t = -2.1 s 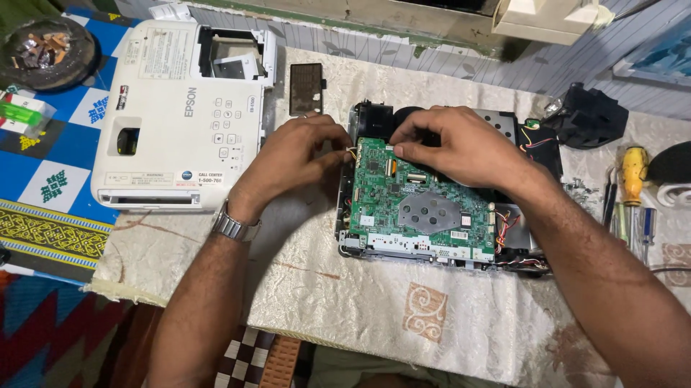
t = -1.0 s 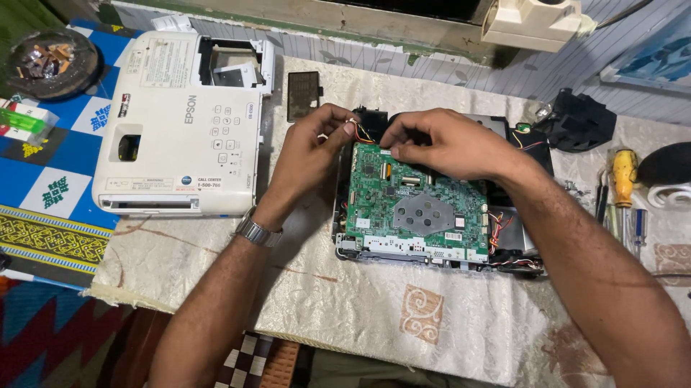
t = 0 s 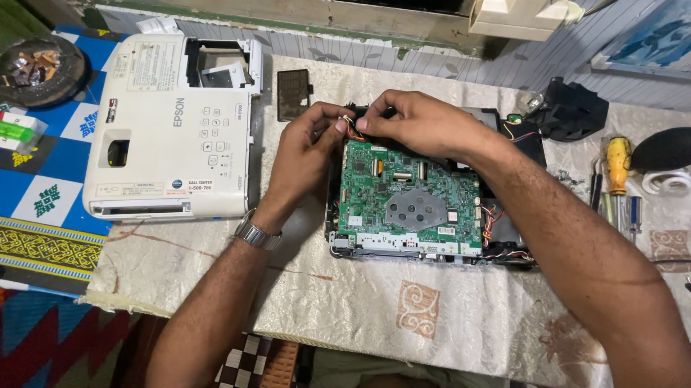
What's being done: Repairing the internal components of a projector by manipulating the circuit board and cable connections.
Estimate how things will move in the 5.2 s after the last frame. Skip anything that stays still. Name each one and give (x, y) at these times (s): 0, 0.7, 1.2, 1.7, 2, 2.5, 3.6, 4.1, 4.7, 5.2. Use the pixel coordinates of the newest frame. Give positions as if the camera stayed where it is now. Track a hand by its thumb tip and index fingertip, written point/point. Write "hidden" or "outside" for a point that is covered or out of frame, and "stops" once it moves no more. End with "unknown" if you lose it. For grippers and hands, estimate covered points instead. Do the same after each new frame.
right hand: (363, 124)/(366, 123) (357, 113)/(371, 120) (360, 134)/(374, 129) (362, 136)/(368, 112) (378, 121)/(394, 118) (385, 135)/(395, 148) (371, 116)/(380, 151) (378, 119)/(391, 146) (387, 117)/(406, 141) (386, 126)/(406, 142)

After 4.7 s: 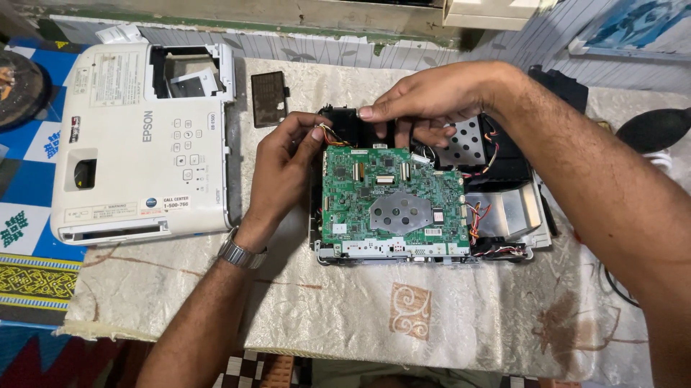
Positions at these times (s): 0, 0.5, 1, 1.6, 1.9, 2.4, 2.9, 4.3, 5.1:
orange and yellow wire bundle: (334, 136) (334, 136) (333, 137) (333, 148) stops
left hand: (322, 131)/(329, 125) (323, 131)/(330, 127) (323, 132)/(329, 127) (335, 155)/(332, 125) (335, 155)/(334, 130) (334, 152)/(334, 132) (336, 154)/(333, 134) (338, 154)/(332, 135) (333, 155)/(331, 139)
right hand: (363, 119)/(385, 141) (363, 128)/(385, 143) (363, 127)/(377, 139) (398, 156)/(391, 149) (396, 154)/(379, 154) (395, 153)/(381, 152) (407, 151)/(396, 143) (359, 169)/(356, 157) (353, 164)/(354, 154)

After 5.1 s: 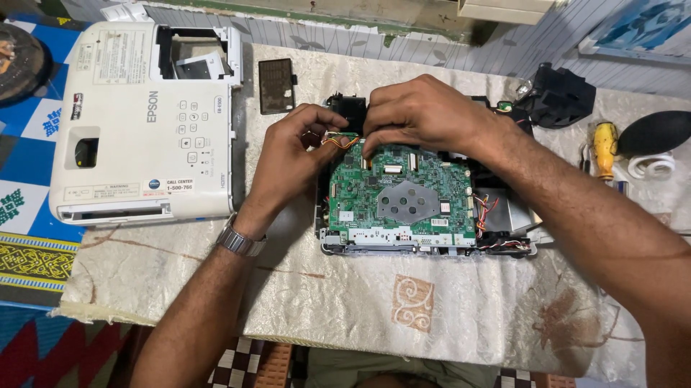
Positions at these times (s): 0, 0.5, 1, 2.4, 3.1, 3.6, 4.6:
metal tweezers: (585, 161) hidden hidden (613, 120) (405, 190) (406, 197) (386, 182)
left hand: (344, 143)/(344, 127) (347, 145)/(348, 128) (345, 141)/(346, 128) (349, 139)/(352, 124) (358, 158)/(372, 152) stops
right hand: (365, 153)/(366, 143) (382, 134)/(374, 128) (542, 126)/(552, 120) (629, 107)/(646, 106) (406, 198)/(393, 193) (415, 197)/(405, 181) (387, 199)/(391, 173)

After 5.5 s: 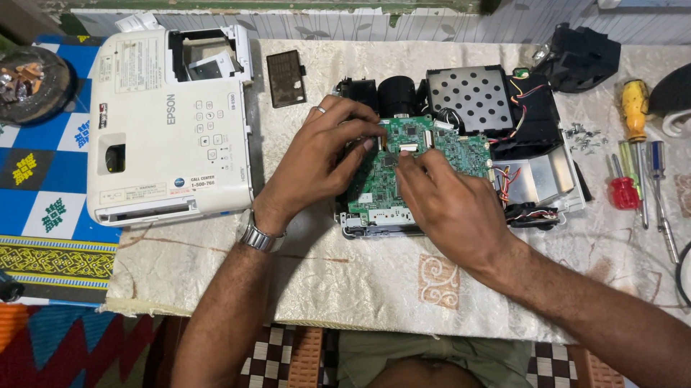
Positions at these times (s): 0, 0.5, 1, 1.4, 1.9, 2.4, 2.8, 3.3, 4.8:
metal tweezers: (396, 157) (396, 158) (398, 159) (398, 158) (399, 159) (397, 159) (395, 159) (397, 158) (446, 153)
left hand: (373, 141)/(385, 136) (371, 158)/(383, 143) (366, 150)/(385, 132) (367, 154)/(387, 138) (367, 153)/(385, 139) (367, 149)/(383, 140) (363, 147)/(379, 141) (365, 143)/(380, 140) (367, 150)/(382, 141)
right hand: (398, 181)/(399, 156) (399, 176)/(400, 158) (402, 174)/(406, 155) (400, 172)/(403, 152) (398, 165)/(402, 147) (399, 169)/(401, 156) (399, 179)/(402, 163) (407, 177)/(401, 170) (458, 154)/(456, 152)

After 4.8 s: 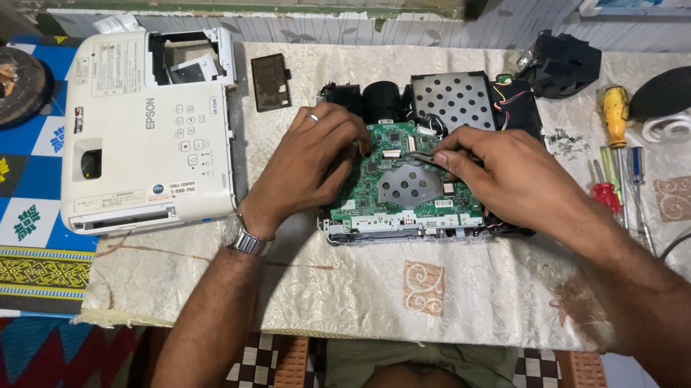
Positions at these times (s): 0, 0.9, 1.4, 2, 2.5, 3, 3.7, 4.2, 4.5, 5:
metal tweezers: (430, 160) (422, 157) (426, 152) (457, 160) (434, 162) (435, 163) (501, 163) (559, 119) (554, 118) hidden
left hand: (349, 157)/(364, 148) (384, 164)/(387, 148) (372, 165)/(389, 144) (381, 160)/(395, 145) (394, 155)/(402, 155) (403, 149)/(409, 149) (409, 142)/(417, 135) (413, 129)/(413, 119) (436, 124)/(421, 115) (414, 116)/(430, 103)
right hand: (441, 161)/(439, 159) (434, 157)/(429, 152) (437, 152)/(431, 150) (446, 173)/(448, 151) (433, 174)/(447, 176) (437, 172)/(449, 187) (482, 161)/(484, 156) (556, 131)/(566, 119) (553, 136)/(556, 123) (547, 141)/(547, 131)

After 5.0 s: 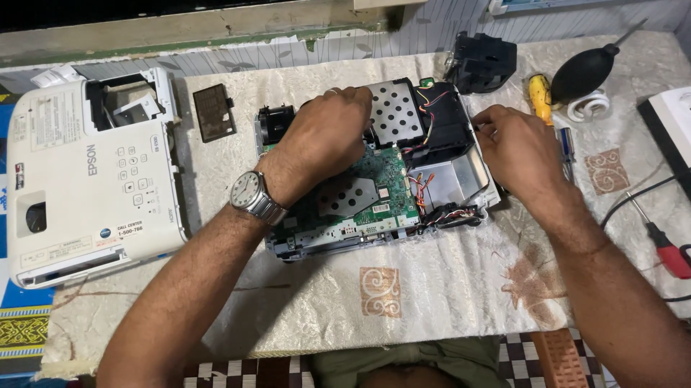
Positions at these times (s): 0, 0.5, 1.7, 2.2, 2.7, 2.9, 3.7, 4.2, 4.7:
metal tweezers: hidden hidden hidden (506, 114) (506, 114) (502, 112) (465, 121) (447, 120) (457, 121)
left hand: (343, 127)/(359, 112) (343, 113)/(354, 111) (288, 134)/(282, 123) (265, 125)/(264, 119) (272, 130)/(270, 122) (272, 129)/(272, 124) (275, 129)/(279, 124) (277, 130)/(281, 124) (281, 132)/(285, 127)
right hand: (478, 133)/(478, 123) (476, 134)/(477, 124) (520, 132)/(518, 128) (485, 155)/(479, 146) (483, 151)/(477, 134) (489, 157)/(475, 134) (455, 141)/(446, 130) (441, 137)/(431, 125) (448, 144)/(439, 131)

